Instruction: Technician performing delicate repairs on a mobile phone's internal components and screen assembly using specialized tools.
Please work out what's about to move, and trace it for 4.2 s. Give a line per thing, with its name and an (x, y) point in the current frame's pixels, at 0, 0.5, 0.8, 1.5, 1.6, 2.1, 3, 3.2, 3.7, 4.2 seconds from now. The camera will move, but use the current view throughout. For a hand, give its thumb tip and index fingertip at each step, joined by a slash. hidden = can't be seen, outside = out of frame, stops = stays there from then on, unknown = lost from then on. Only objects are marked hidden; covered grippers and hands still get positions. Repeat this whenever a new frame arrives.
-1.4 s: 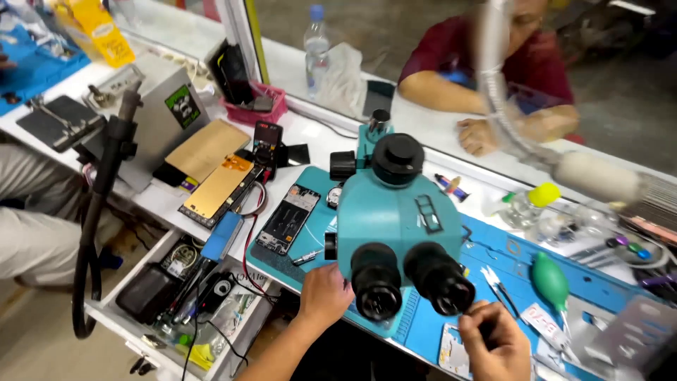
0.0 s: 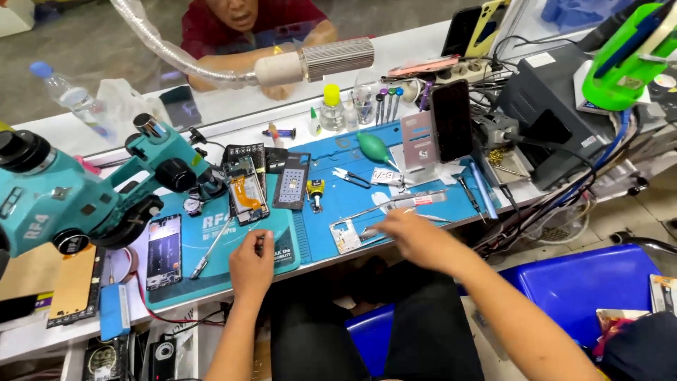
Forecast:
green rubber air blower: (373, 148) (374, 148) (357, 131) (320, 182) (319, 185) (329, 186) (327, 187) (329, 188) (329, 189) (342, 179)
left hand: (267, 234)/(268, 237) (298, 215)/(302, 219) (307, 224)/(308, 228) (308, 229)/(311, 229) stops
right hand: (391, 237)/(381, 239) (381, 171)/(373, 164) (359, 147)/(362, 120) (340, 140)/(300, 180) (340, 143)/(298, 183) (349, 143)/(312, 183) (351, 147)/(311, 185) (347, 149)/(316, 188) (353, 147)/(315, 184) (368, 144)/(332, 176)

